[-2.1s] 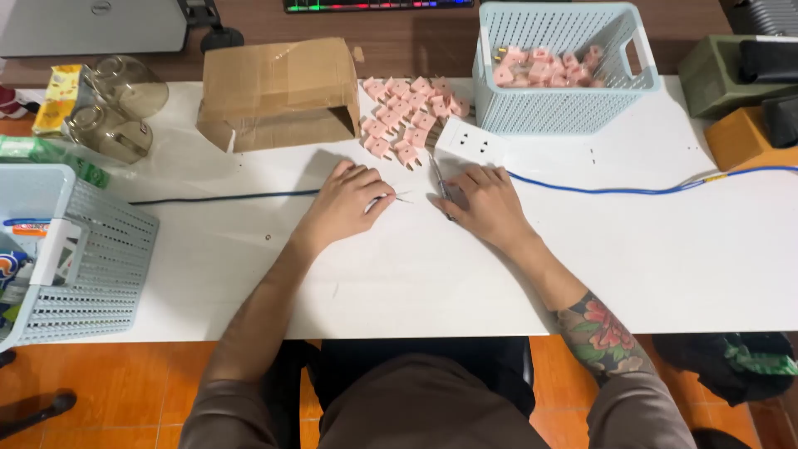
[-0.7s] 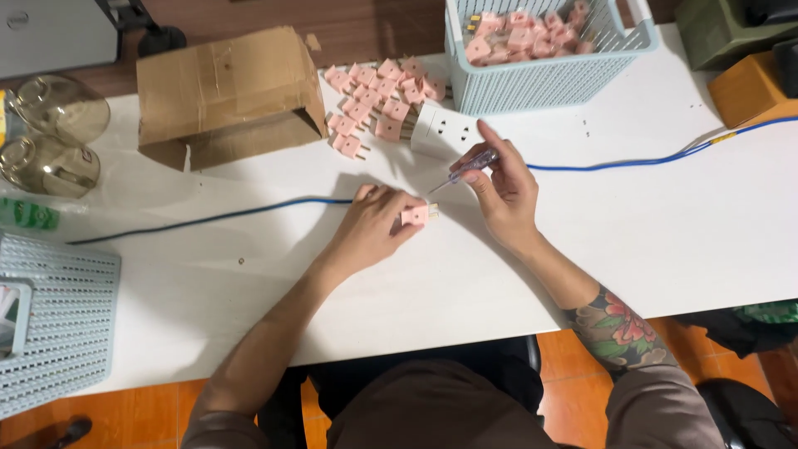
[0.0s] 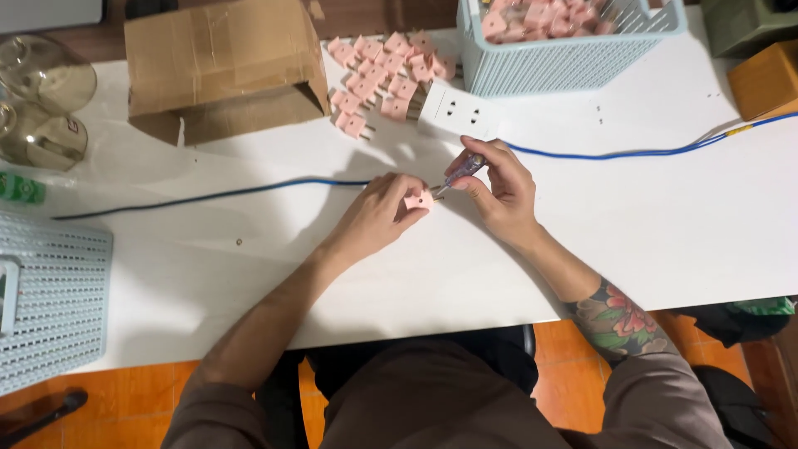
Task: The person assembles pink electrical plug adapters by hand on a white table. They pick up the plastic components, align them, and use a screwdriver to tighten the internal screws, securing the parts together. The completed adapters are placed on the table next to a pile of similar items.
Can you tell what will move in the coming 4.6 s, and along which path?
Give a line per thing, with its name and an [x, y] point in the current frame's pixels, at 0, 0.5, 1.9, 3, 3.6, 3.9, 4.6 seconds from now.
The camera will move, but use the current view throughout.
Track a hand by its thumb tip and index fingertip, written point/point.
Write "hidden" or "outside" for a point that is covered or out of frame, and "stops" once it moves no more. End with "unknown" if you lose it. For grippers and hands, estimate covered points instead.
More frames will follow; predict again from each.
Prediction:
clear purple-handled screwdriver: [461, 172] [446, 186] [423, 176] [424, 195] stops
pink two-pin plug body: [420, 200] [417, 204] [411, 200] [409, 209] [410, 218] [410, 210] [413, 209]
left hand: [424, 210]/[416, 197] [427, 212]/[417, 199] [422, 220]/[414, 190] [418, 233]/[409, 202] [359, 191]/[359, 168] [420, 229]/[409, 201] [420, 226]/[405, 208]
right hand: [455, 179]/[464, 137] [433, 199]/[443, 166] [411, 190]/[422, 155] [420, 200]/[429, 182] [417, 202]/[424, 180] [414, 203]/[418, 179] [419, 201]/[417, 184]

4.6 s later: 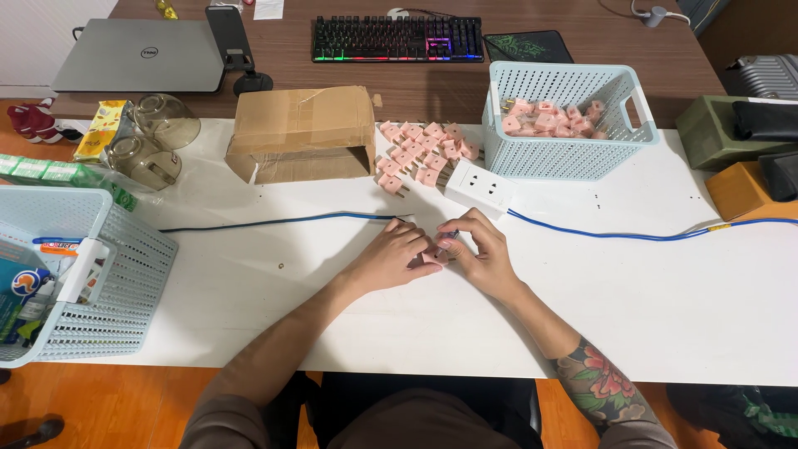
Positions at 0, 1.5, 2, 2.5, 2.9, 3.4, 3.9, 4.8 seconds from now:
clear purple-handled screwdriver: [446, 238] [443, 244] [448, 242] [447, 242] [446, 243] [447, 241] [446, 246] [484, 212]
right hand: [443, 241]/[443, 227] [440, 248]/[435, 233] [451, 237]/[440, 224] [448, 241]/[436, 222] [443, 246]/[436, 229] [449, 241]/[442, 225] [440, 249]/[433, 234] [488, 214]/[485, 192]

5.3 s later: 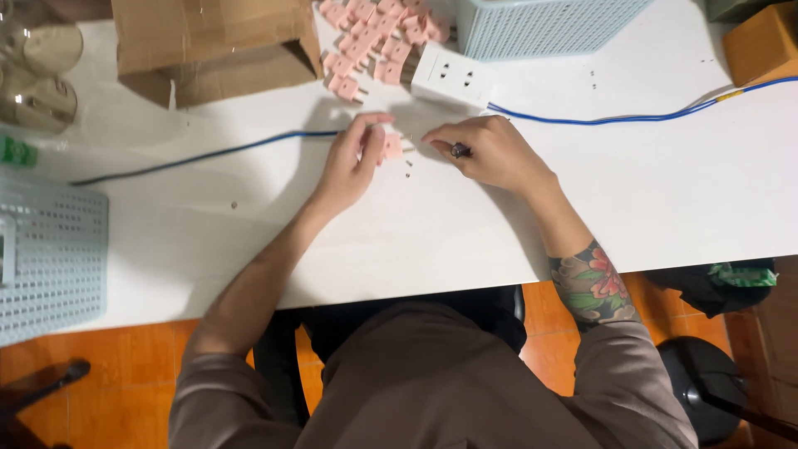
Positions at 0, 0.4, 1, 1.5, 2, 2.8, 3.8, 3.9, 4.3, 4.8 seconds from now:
clear purple-handled screwdriver: [464, 150] [453, 175] [448, 178] [447, 183] [448, 179] [454, 152] [446, 171] [445, 171] [467, 146] [461, 133]
pink two-pin plug body: [393, 146] [384, 140] [383, 139] [383, 137] [382, 136] [391, 148] [403, 175] stops
pink plug cover: hidden hidden hidden hidden hidden hidden [402, 170] [403, 169] [429, 139] [430, 142]
left hand: [378, 130]/[391, 120] [368, 127]/[384, 115] [367, 125]/[380, 114] [366, 126]/[382, 114] [366, 125]/[382, 113] [380, 136]/[389, 122] [405, 190]/[406, 148] [404, 189]/[405, 146] [408, 191]/[405, 146] [411, 187]/[407, 167]
right hand: [438, 142]/[428, 141] [420, 181]/[411, 178] [413, 188]/[404, 179] [413, 192]/[402, 183] [415, 185]/[403, 174] [414, 161]/[416, 129] [414, 188]/[412, 167] [413, 186]/[410, 164] [434, 152]/[435, 129] [433, 145]/[436, 113]

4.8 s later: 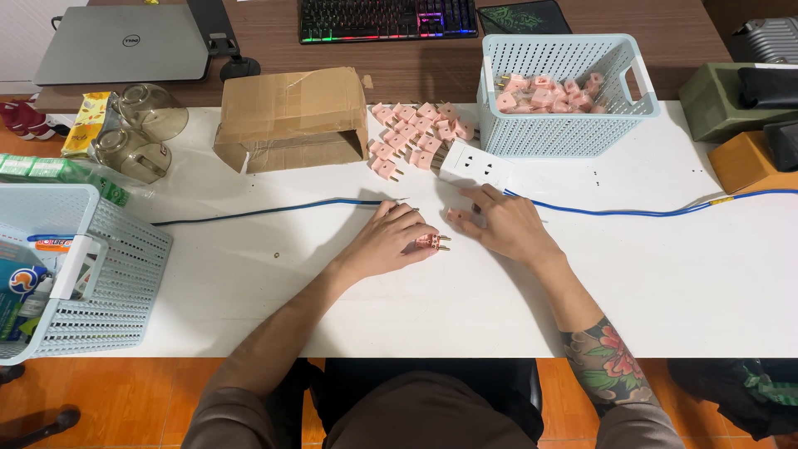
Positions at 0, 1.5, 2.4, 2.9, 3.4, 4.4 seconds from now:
clear purple-handled screwdriver: [481, 211] [453, 211] [452, 212] [448, 217] [448, 217] [491, 178]
left hand: [435, 253]/[432, 235] [438, 246]/[430, 233] [439, 245]/[428, 236] [439, 245]/[432, 233] [438, 244]/[432, 230] [416, 222]/[416, 209]
right hand: [456, 218]/[461, 193] [453, 214]/[443, 192] [448, 218]/[443, 197] [441, 223]/[437, 201] [451, 215]/[438, 196] [483, 179]/[492, 167]

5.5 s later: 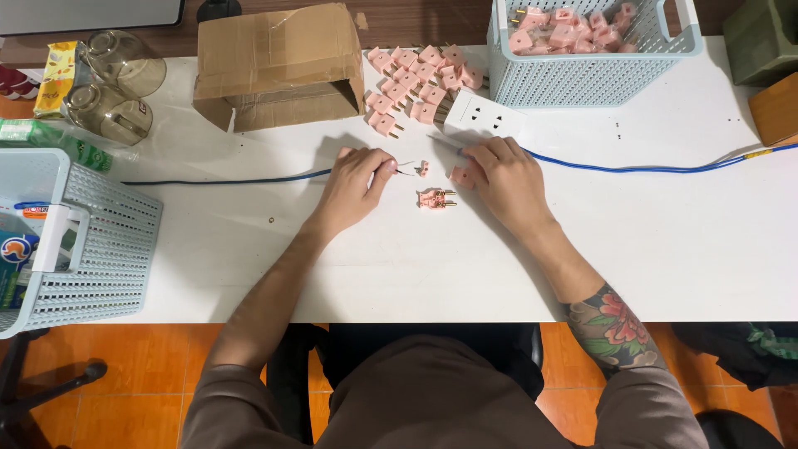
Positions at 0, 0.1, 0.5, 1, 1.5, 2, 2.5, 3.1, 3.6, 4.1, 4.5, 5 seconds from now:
left hand: [394, 165]/[391, 171] [403, 172]/[398, 177] [418, 188]/[415, 190] [420, 188]/[414, 189] [431, 213]/[425, 183] [431, 212]/[425, 191] [427, 210]/[422, 190] [426, 208]/[418, 192] [427, 209]/[418, 193] [427, 208]/[421, 189] [418, 192]/[422, 179] [416, 191]/[422, 180]
right hand: [472, 161]/[469, 155] [453, 168]/[455, 161] [434, 186]/[436, 182] [437, 185]/[438, 184] [447, 193]/[451, 181] [446, 200]/[453, 190] [446, 200]/[452, 192] [448, 200]/[450, 192] [445, 199]/[448, 192] [451, 194]/[451, 185] [441, 193]/[444, 184] [442, 193]/[443, 186]

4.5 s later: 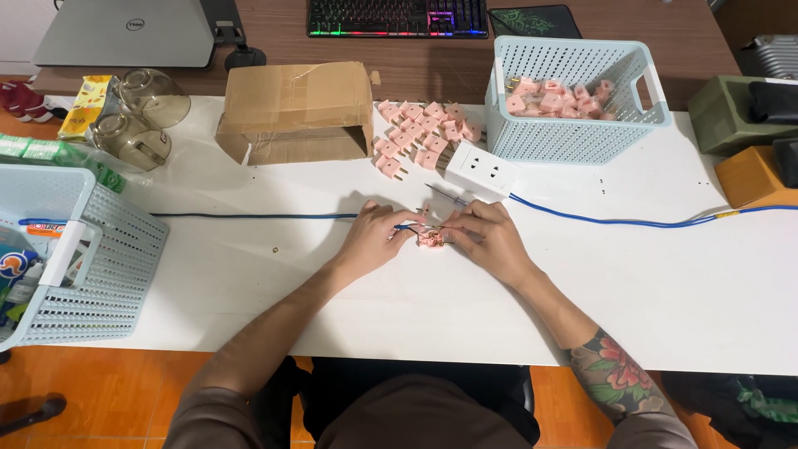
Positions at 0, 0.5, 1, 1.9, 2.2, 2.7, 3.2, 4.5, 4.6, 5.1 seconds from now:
dark blue cable with stripped ends: [282, 216] [284, 216] [282, 212] [275, 215] [274, 214] [271, 205] [278, 198] [281, 213] stops
left hand: [419, 231]/[423, 219] [417, 229]/[423, 220] [429, 246]/[424, 229] [428, 246]/[421, 230] [427, 247]/[421, 232] [428, 249]/[422, 230] [430, 250]/[420, 229] [429, 251]/[422, 235] [431, 256]/[421, 231] [437, 255]/[421, 225]

